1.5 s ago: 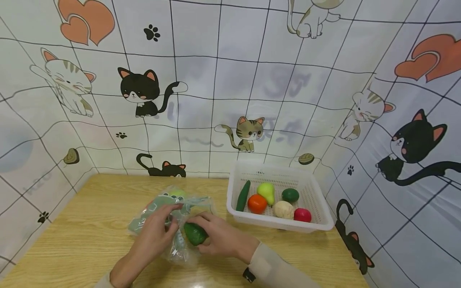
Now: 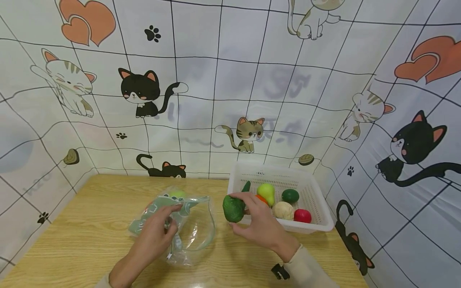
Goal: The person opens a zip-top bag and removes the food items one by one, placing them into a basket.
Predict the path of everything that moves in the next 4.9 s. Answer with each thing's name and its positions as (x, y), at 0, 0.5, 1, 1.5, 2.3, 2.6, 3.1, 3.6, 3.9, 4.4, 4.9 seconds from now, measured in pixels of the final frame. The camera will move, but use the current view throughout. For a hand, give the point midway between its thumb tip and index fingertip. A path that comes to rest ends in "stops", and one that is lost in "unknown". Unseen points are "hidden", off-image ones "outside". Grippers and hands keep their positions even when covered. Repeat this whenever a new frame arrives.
dark green avocado: (234, 208) (255, 200) (269, 199) (272, 204) (269, 214) stops
left hand: (182, 215) (182, 216) (181, 216) (181, 216) (182, 217) (185, 218) (187, 219) (187, 216) (188, 215) (192, 214) (185, 212)
right hand: (233, 211) (255, 201) (268, 198) (271, 202) (270, 202) (269, 199) (247, 212) (203, 237) (195, 232) (195, 227) (192, 226)

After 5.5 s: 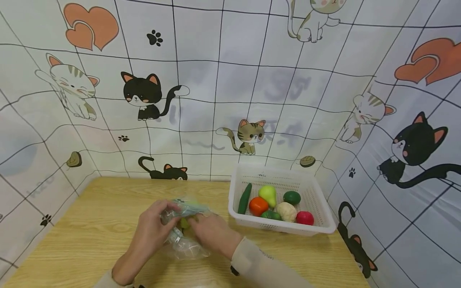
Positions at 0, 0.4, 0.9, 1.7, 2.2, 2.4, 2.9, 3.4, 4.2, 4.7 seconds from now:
clear zip-top bag with green print: (180, 224) (180, 225) (181, 224) (184, 226) (185, 227) (185, 229) (190, 229) (194, 226) stops
light green apple: (185, 222) (187, 221) (191, 219) (192, 226) (193, 221) (194, 217) (202, 207) (226, 193) (249, 185) (250, 192)
right hand: (193, 227) (190, 227) (196, 225) (195, 228) (193, 226) (195, 222) (204, 212) (227, 197) (250, 186) (251, 191)

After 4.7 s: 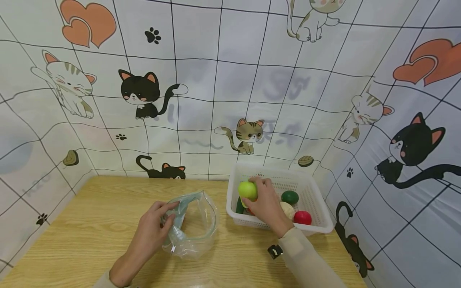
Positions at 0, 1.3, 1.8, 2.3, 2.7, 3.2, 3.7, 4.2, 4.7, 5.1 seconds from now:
clear zip-top bag with green print: (191, 224) (186, 222) (183, 223) (177, 221) (176, 222) (181, 227) stops
light green apple: (249, 191) (244, 203) stops
small dark red fruit: hidden hidden hidden hidden hidden (187, 234) (186, 238) (189, 236) (194, 231) (196, 225)
left hand: (179, 211) (173, 209) (166, 206) (165, 216) (162, 219) (168, 221) (172, 223) stops
right hand: (249, 190) (248, 195) (229, 197) (193, 229) (193, 233) (193, 239) (186, 243) (189, 240) (197, 234) (200, 227)

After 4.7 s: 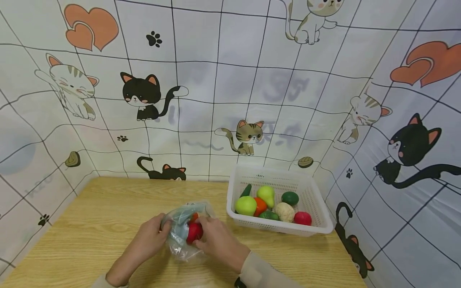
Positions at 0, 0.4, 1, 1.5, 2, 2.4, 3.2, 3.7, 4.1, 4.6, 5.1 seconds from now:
clear zip-top bag with green print: (185, 230) (184, 229) (184, 229) (182, 228) (174, 218) (167, 212) (178, 219) (181, 222) (181, 222) (180, 222) (177, 221)
small dark red fruit: (194, 231) (196, 225) (206, 217) (234, 200) (265, 195) (270, 199) (271, 202) stops
orange persimmon with leafy top: (194, 218) (194, 218) (194, 218) (194, 218) (194, 218) (194, 218) (194, 218) (194, 218) (194, 218) (194, 218) (172, 220)
left hand: (173, 226) (172, 224) (171, 218) (167, 217) (153, 201) (145, 197) (161, 203) (165, 204) (167, 205) (166, 205) (163, 205)
right hand: (198, 234) (200, 228) (210, 219) (238, 201) (268, 195) (273, 199) (273, 199) (241, 206) (206, 218) (182, 220) (175, 221)

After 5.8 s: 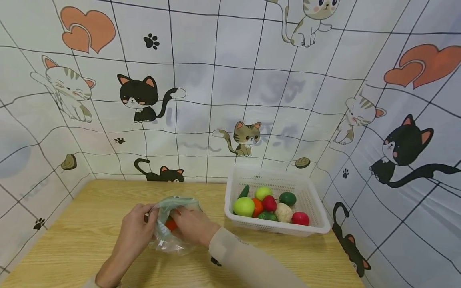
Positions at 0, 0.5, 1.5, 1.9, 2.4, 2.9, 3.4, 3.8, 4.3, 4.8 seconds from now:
orange persimmon with leafy top: (172, 222) (173, 226) (174, 228) (176, 224) (180, 219) (198, 204) (224, 190) (235, 183) (242, 177) (239, 185)
right hand: (174, 224) (174, 224) (176, 226) (180, 226) (183, 220) (200, 205) (225, 191) (234, 182) (243, 178) (243, 183)

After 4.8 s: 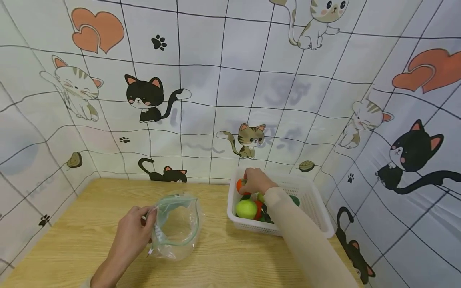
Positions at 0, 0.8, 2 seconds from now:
clear zip-top bag with green print: (176, 226) (176, 227) (158, 214)
left hand: (160, 210) (159, 210) (144, 204)
right hand: (246, 184) (244, 181) (268, 201)

